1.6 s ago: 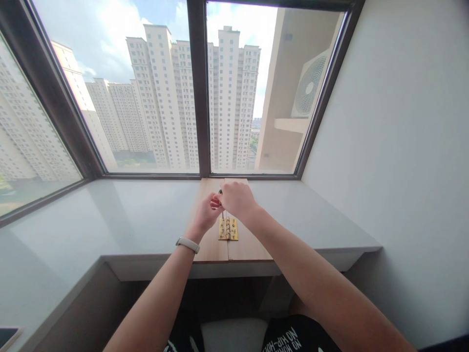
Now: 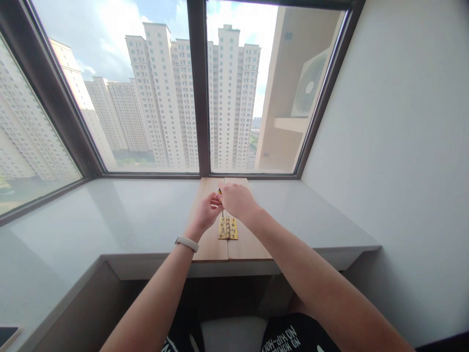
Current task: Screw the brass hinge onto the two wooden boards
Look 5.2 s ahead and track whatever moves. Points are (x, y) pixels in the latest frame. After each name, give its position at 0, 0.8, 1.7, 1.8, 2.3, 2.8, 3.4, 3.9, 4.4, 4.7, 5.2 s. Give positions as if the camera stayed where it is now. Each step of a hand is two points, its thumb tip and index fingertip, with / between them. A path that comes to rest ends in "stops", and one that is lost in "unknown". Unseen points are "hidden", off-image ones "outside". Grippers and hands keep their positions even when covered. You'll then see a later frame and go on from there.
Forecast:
yellow and black screwdriver: (221, 199) (222, 201) (222, 201) (222, 201) (222, 201) (222, 200) (232, 197) (246, 206) (243, 206) stops
small metal screw: (223, 219) (222, 218) (223, 218) (224, 218) (223, 217) (223, 217) (218, 216) (215, 215) (213, 217) (212, 216) (210, 215)
left hand: (225, 205)/(222, 204) (226, 205)/(227, 201) (224, 206)/(225, 201) (224, 206)/(226, 198) (221, 208)/(222, 204) (221, 219)/(224, 219) (218, 212)/(219, 213) (212, 216)/(216, 214) (212, 219)/(215, 217) (220, 225)/(218, 218) (235, 244)/(227, 219)
right hand: (219, 194)/(222, 194) (223, 193)/(225, 193) (225, 196)/(222, 196) (226, 197)/(221, 197) (221, 198)/(218, 195) (228, 200)/(217, 191) (243, 193)/(233, 189) (253, 200)/(248, 199) (248, 199)/(246, 197) (247, 195)/(250, 198) (242, 192)/(247, 196)

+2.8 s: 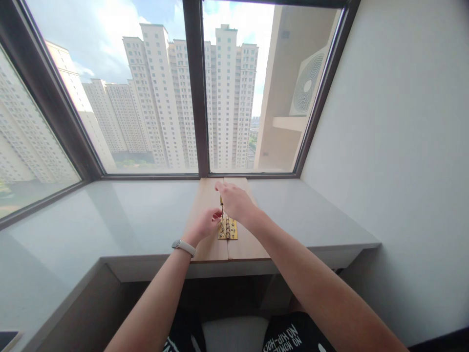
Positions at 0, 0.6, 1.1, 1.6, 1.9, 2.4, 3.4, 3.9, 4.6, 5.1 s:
yellow and black screwdriver: (221, 200) (231, 197) (245, 206) (242, 206) (243, 204) (240, 203) (236, 204) stops
small metal screw: (222, 217) (218, 216) (214, 215) (212, 217) (211, 217) stops
left hand: (220, 219)/(224, 219) (218, 212)/(219, 213) (212, 217)/(216, 215) (212, 219)/(214, 217) (219, 225)/(218, 218) (235, 244)/(227, 219) stops
right hand: (227, 200)/(216, 192) (242, 193)/(232, 189) (252, 200)/(247, 198) (247, 199)/(245, 197) (246, 195)/(249, 197) (241, 192)/(246, 196) (234, 197)/(237, 197) (235, 198)/(236, 196) (236, 198)/(231, 201) (229, 192)/(237, 196)

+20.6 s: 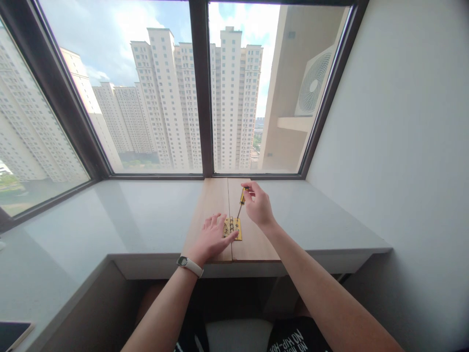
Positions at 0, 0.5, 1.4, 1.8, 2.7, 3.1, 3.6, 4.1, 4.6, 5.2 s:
yellow and black screwdriver: (242, 200) (242, 201) (265, 210) (278, 228) (237, 211) (230, 206) (228, 203) stops
left hand: (236, 232)/(228, 216) (235, 217)/(241, 208) (237, 210)/(238, 214) (220, 215)/(219, 216) (219, 221)/(225, 221) (221, 214)/(223, 209) (229, 206)/(229, 197) (230, 205)/(229, 198) (228, 204)/(227, 202) (230, 202)/(228, 194)
right hand: (246, 191)/(242, 187) (246, 193)/(240, 189) (275, 206)/(273, 200) (293, 228)/(297, 222) (244, 207)/(242, 204) (228, 197)/(231, 196) (226, 194)/(227, 194) (226, 196)/(223, 195) (224, 193)/(227, 197) (228, 195)/(222, 197)

